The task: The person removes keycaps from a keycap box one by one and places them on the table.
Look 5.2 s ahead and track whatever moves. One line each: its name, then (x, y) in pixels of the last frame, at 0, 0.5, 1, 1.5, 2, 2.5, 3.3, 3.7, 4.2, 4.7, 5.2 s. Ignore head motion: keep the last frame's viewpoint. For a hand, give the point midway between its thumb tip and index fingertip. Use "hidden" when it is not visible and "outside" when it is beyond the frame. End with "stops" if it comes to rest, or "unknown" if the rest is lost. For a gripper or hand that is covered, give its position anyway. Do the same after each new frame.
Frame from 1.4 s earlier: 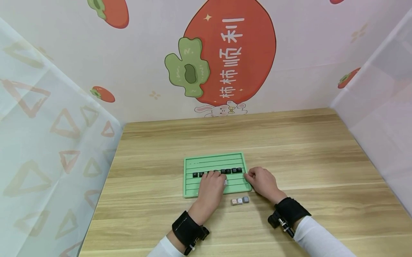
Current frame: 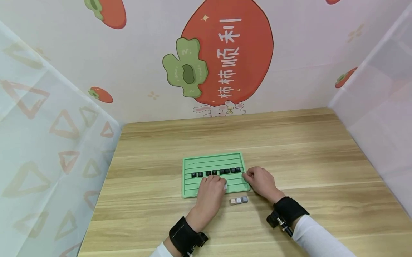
white keycap: (225, 187) (226, 189) (227, 192) (227, 195) (227, 198) (227, 200) stops
left hand: (223, 189) (224, 190) (225, 194) (225, 197) (224, 199) (224, 201) (225, 203) (225, 200) (226, 196) (225, 192) (224, 188)

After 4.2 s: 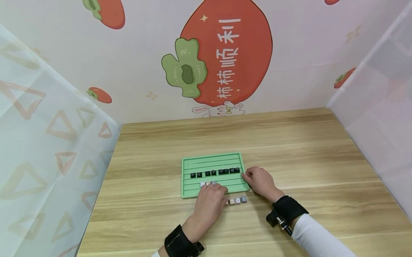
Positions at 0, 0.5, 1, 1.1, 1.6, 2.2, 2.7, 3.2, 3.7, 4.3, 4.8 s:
left hand: (225, 196) (224, 192) (223, 188) (222, 188) (220, 185) (217, 182) (215, 183) (214, 183) stops

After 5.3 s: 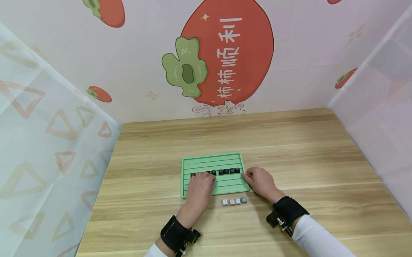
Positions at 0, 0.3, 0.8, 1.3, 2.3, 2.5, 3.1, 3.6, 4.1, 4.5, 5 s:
gray-blue keycap: (214, 183) (214, 184) (213, 184) (214, 187) (216, 192) (216, 193) (217, 197) (219, 200) stops
left hand: (212, 183) (212, 184) (212, 185) (213, 187) (216, 193) (216, 194) (216, 198) (218, 201) stops

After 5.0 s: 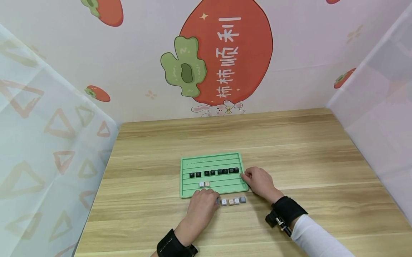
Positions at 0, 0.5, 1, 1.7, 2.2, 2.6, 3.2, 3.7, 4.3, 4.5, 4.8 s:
left hand: (216, 204) (216, 201) (215, 196) (211, 189) (208, 186) stops

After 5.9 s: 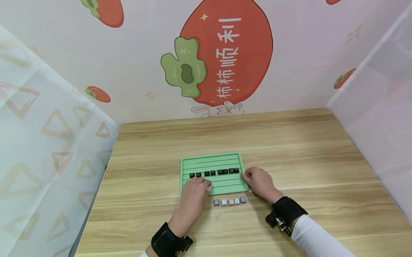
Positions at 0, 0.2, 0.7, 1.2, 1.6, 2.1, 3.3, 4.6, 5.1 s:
pale pink keycap: (209, 188) (209, 190) (210, 193) (210, 195) (211, 197) (211, 201) (211, 204) hidden (211, 204)
left hand: (208, 189) (208, 191) (208, 193) (209, 196) (209, 199) (209, 203) (209, 206) (211, 199) (209, 196)

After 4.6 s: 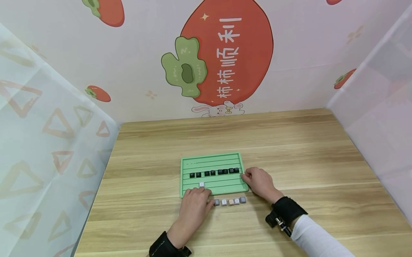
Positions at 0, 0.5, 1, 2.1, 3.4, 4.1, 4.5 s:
left hand: (211, 199) (209, 196) (207, 193) (201, 187) stops

